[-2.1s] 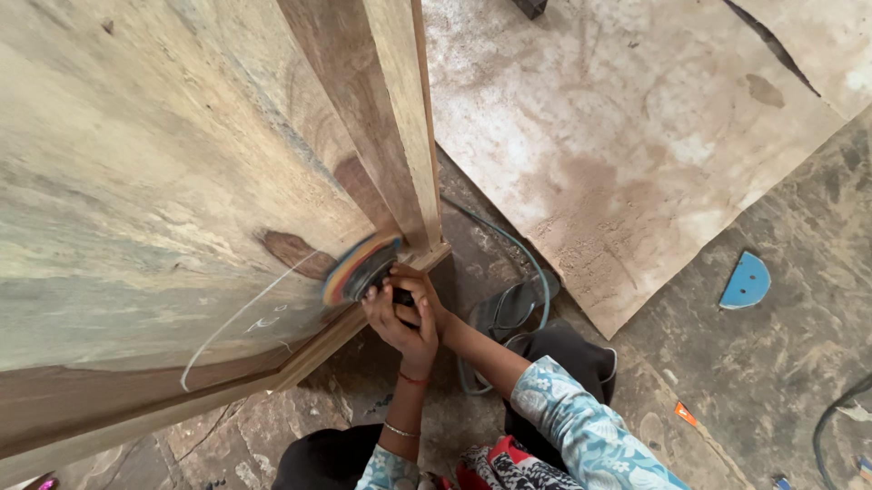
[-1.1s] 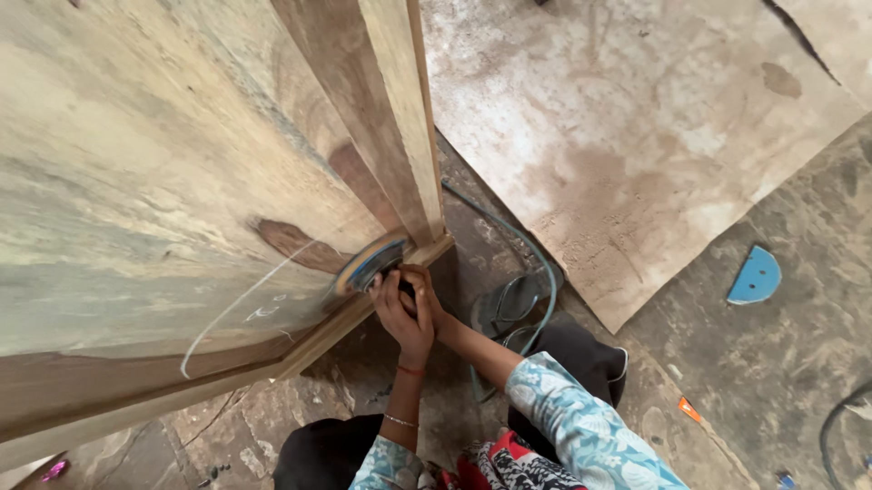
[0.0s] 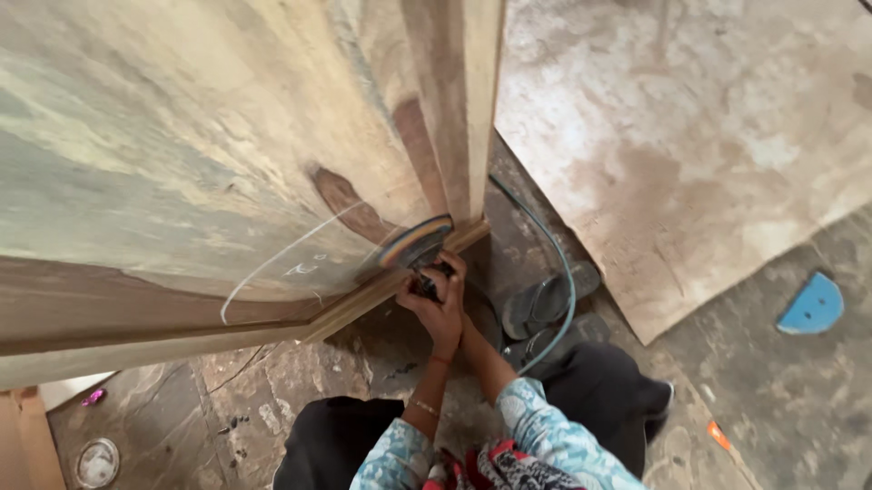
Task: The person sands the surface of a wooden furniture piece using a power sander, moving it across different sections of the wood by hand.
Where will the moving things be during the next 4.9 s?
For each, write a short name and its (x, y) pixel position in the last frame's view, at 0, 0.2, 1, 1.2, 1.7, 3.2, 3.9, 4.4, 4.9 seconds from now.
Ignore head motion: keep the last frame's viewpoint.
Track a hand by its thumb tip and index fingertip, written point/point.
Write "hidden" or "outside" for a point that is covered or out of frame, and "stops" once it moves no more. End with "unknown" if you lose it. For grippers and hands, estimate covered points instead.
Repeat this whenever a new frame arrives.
pneumatic orbital sander with multicolored pad: (420, 252) (397, 267) (403, 267) (413, 256) (408, 257) (404, 264) (350, 297) (347, 296) (336, 295)
left hand: (453, 274)/(413, 269) (430, 289)/(391, 285) (436, 292)/(399, 285) (442, 285)/(404, 276) (433, 283)/(397, 280) (424, 299)/(393, 282) (371, 329)/(347, 317) (365, 332)/(341, 321) (345, 337)/(335, 318)
right hand: (435, 271)/(430, 260) (396, 279)/(410, 265) (403, 277)/(419, 257) (410, 275)/(421, 261) (402, 281)/(415, 257) (405, 281)/(405, 283) (356, 321)/(342, 327) (356, 327)/(343, 329) (350, 330)/(334, 323)

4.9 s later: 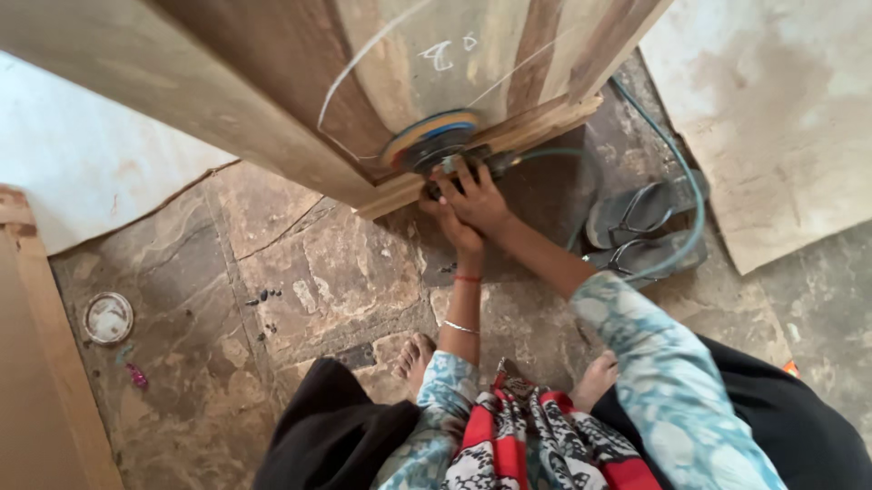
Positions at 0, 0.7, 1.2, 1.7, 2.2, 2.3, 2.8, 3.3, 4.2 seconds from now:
pneumatic orbital sander with multicolored pad: (439, 151) (432, 155) (426, 163) (457, 163) (439, 160) (427, 164) (463, 151) (527, 133) (558, 125)
left hand: (442, 202)/(427, 181) (421, 212)/(417, 181) (417, 215)/(416, 185) (439, 208)/(444, 181) (427, 202)/(429, 177) (427, 191)/(420, 177) (461, 199)/(449, 177) (554, 176)/(512, 157) (584, 173)/(543, 148)
right hand: (443, 199)/(429, 185) (443, 199)/(422, 185) (437, 200)/(410, 193) (477, 188)/(427, 186) (455, 188)/(420, 186) (435, 199)/(410, 194) (461, 199)/(446, 192) (517, 184)/(515, 175) (550, 169)/(551, 167)

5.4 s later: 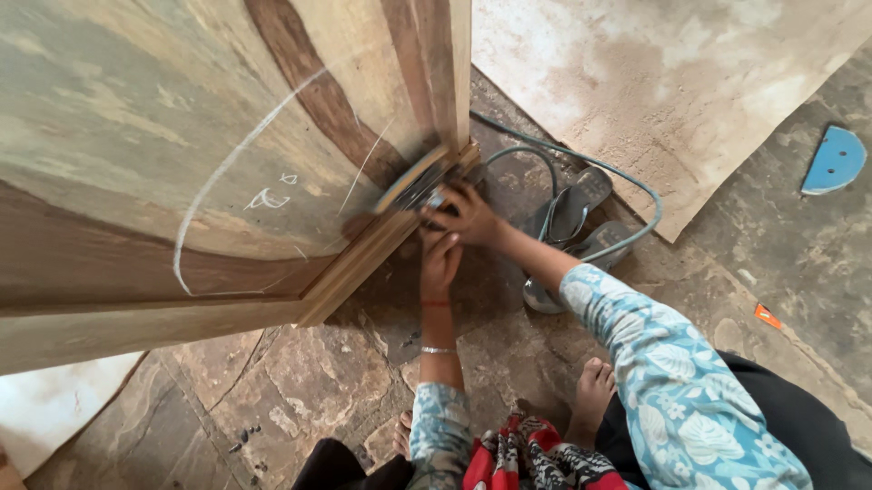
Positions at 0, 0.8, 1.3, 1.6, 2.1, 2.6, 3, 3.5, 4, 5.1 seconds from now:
pneumatic orbital sander with multicolored pad: (422, 188) (396, 201) (406, 182) (411, 184) (422, 194) (425, 200) (422, 202) (416, 198) (429, 178) (449, 170)
left hand: (454, 235)/(439, 206) (442, 243)/(404, 215) (452, 230)/(416, 205) (463, 233)/(414, 209) (480, 248)/(443, 211) (577, 319)/(563, 263) (601, 347)/(600, 289) (515, 255)/(508, 210) (469, 240)/(477, 195) (467, 240)/(488, 205)
right hand: (424, 227)/(416, 218) (402, 244)/(400, 244) (415, 221)/(419, 206) (411, 216)/(431, 193) (434, 210)/(445, 193) (442, 196)/(445, 190) (438, 195)/(438, 192) (442, 207)/(445, 193) (461, 205)/(463, 182) (462, 203)/(458, 181)

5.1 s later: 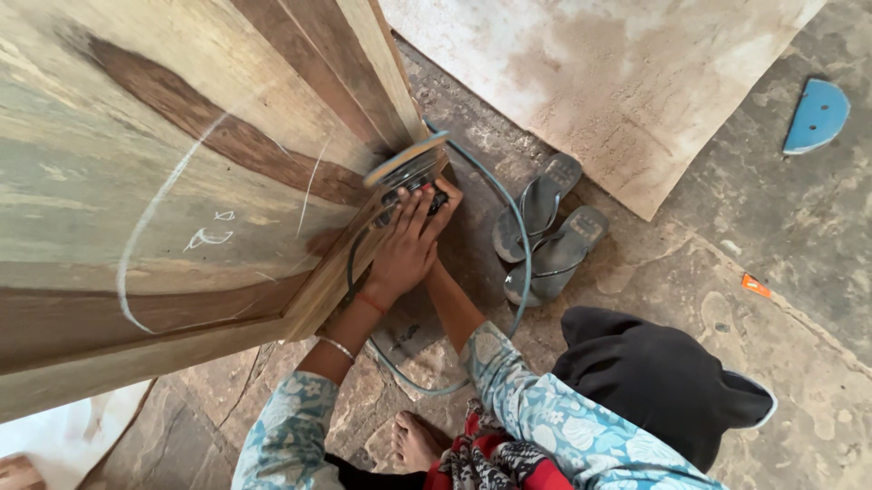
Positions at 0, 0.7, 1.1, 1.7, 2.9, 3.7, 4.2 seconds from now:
pneumatic orbital sander with multicolored pad: (409, 173) (370, 214) (385, 198) (374, 218) (310, 267) (332, 238) (290, 282)
left hand: (433, 241)/(446, 204) (412, 279)/(405, 241) (420, 270)/(419, 229) (406, 286)/(406, 246) (366, 325)/(338, 296) (381, 297)/(359, 266) (354, 320)/(328, 297)
right hand: (430, 202)/(425, 181) (393, 224)/(398, 216) (381, 217)/(409, 206) (387, 237)/(397, 227) (326, 296)/(324, 281) (368, 245)/(374, 235) (314, 298)/(319, 290)

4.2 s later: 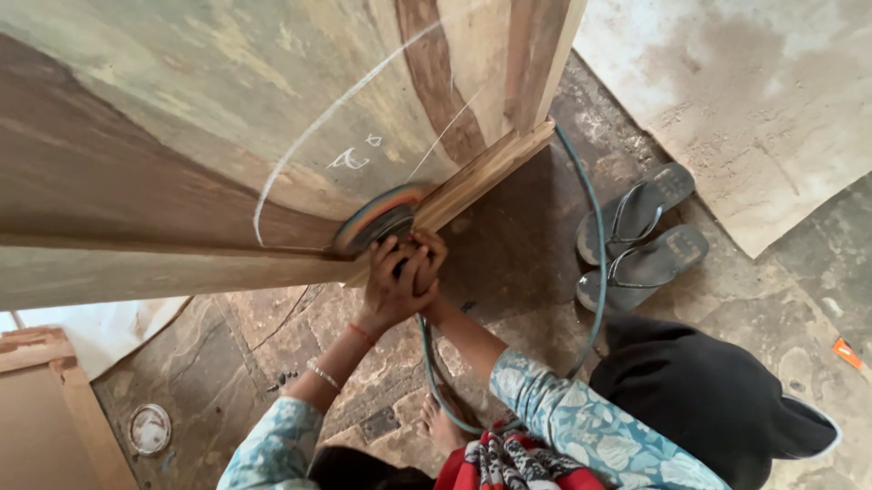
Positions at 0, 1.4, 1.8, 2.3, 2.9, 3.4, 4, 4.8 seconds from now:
pneumatic orbital sander with multicolored pad: (386, 227) (358, 229) (372, 223) (392, 205) (388, 230) (362, 221) (352, 239) (362, 250)
left hand: (434, 282)/(422, 252) (413, 285)/(424, 262) (429, 271)/(441, 249) (455, 254)/(456, 229) (422, 253)/(370, 247) (379, 257)/(347, 257) (363, 278)/(347, 267) (375, 289)/(369, 266)
right hand: (401, 249)/(410, 243) (371, 241)/(400, 228) (394, 225)/(427, 227) (404, 225)/(433, 219) (375, 266)/(393, 254) (364, 250)/(383, 242) (363, 268)/(359, 261) (354, 307)/(341, 294)

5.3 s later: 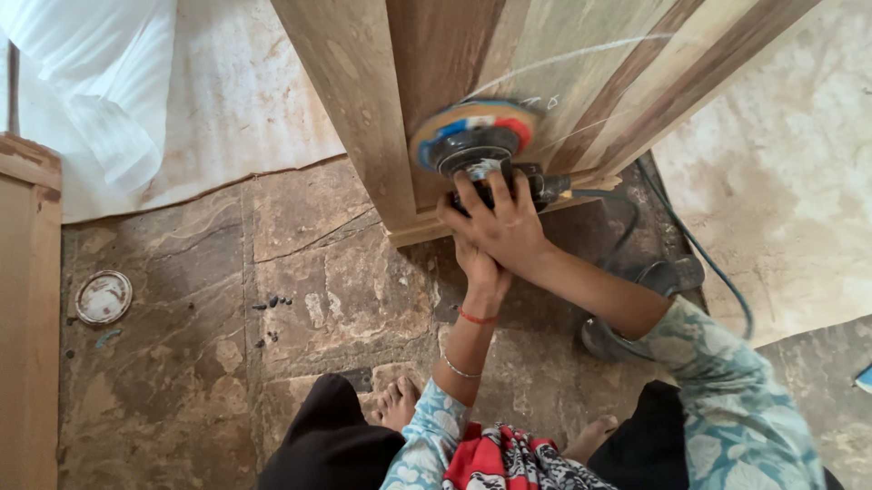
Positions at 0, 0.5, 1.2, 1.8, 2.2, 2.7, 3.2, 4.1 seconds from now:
pneumatic orbital sander with multicolored pad: (477, 152) (480, 164) (481, 163) (483, 146) (487, 116) (475, 162) (469, 195) (533, 191)
left hand: (459, 223)/(458, 198) (462, 227)/(462, 200) (472, 222)/(469, 196) (478, 210)/(480, 181) (478, 197)/(477, 164) (467, 222)/(460, 196) (462, 239)/(451, 220) (497, 372)/(518, 370)
right hand: (459, 216)/(451, 200) (464, 232)/(451, 213) (468, 226)/(457, 208) (471, 210)/(462, 194) (467, 193)/(462, 174) (463, 226)/(457, 210) (460, 244)/(453, 231) (519, 214)/(535, 207)

